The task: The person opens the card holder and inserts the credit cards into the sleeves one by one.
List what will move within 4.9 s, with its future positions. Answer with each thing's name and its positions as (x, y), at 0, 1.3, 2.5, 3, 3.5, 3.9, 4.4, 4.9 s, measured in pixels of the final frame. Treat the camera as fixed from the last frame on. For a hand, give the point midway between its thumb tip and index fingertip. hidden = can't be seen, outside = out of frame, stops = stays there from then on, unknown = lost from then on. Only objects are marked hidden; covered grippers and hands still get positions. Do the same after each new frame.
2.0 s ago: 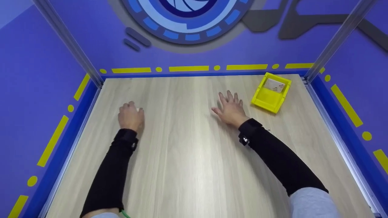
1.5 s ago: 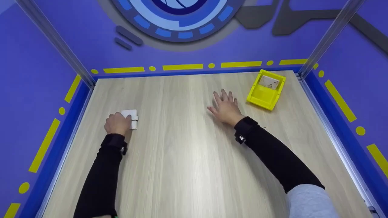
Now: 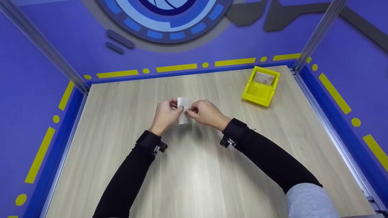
white card holder: (184, 110) (193, 115) (192, 118) (193, 120) (197, 119) (205, 120) (204, 123) (200, 122)
left hand: (183, 108) (189, 114) (189, 117) (191, 118) (192, 117) (191, 115) (192, 120) (188, 119)
right hand: (191, 116) (207, 116) (203, 115) (202, 117) (204, 116) (210, 116) stops

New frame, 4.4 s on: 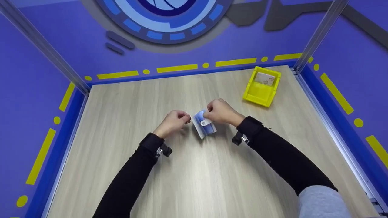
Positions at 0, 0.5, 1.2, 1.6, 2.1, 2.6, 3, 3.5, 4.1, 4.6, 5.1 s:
left hand: (192, 120) (188, 120) (185, 127) stops
right hand: (211, 117) (212, 116) (216, 123) (217, 123) (218, 124) (210, 117) (213, 122) (213, 123) (212, 121) (211, 122) (208, 121)

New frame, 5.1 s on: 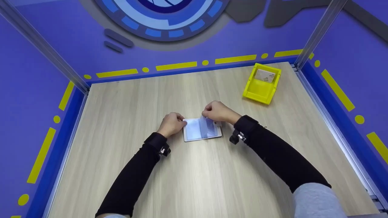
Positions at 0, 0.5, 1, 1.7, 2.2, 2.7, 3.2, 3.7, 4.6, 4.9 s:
right hand: (208, 118) (201, 118) (196, 121) (193, 123) (194, 122) (202, 113) (215, 117) (238, 89) (273, 77) (275, 74)

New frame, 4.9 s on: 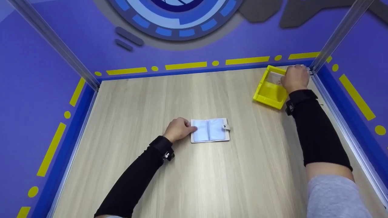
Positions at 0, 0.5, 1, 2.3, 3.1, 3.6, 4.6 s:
pale patterned credit card: (275, 78) (275, 78) (275, 78) (280, 68) (233, 90) (214, 125) (212, 127)
right hand: (288, 78) (288, 75) (288, 75) (291, 76) (243, 95) (225, 126) (223, 131)

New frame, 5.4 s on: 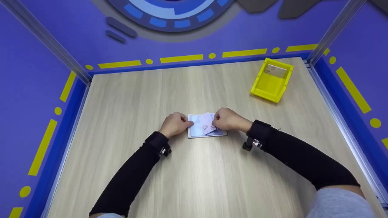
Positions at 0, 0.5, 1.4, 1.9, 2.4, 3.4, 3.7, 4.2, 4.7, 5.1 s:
pale patterned credit card: (207, 124) (202, 124) (198, 125) (198, 126) (198, 126) (198, 126) (198, 126) (198, 126) (198, 126) hidden
right hand: (218, 127) (214, 128) (209, 131) (211, 121) (220, 120) (220, 118) (220, 118) (220, 118) (212, 116) (201, 118)

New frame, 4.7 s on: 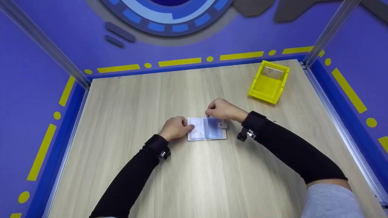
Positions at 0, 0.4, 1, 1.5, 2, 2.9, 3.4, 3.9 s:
right hand: (211, 118) (200, 121) (198, 122) (217, 98) (257, 70) (281, 74) (282, 74) (285, 70)

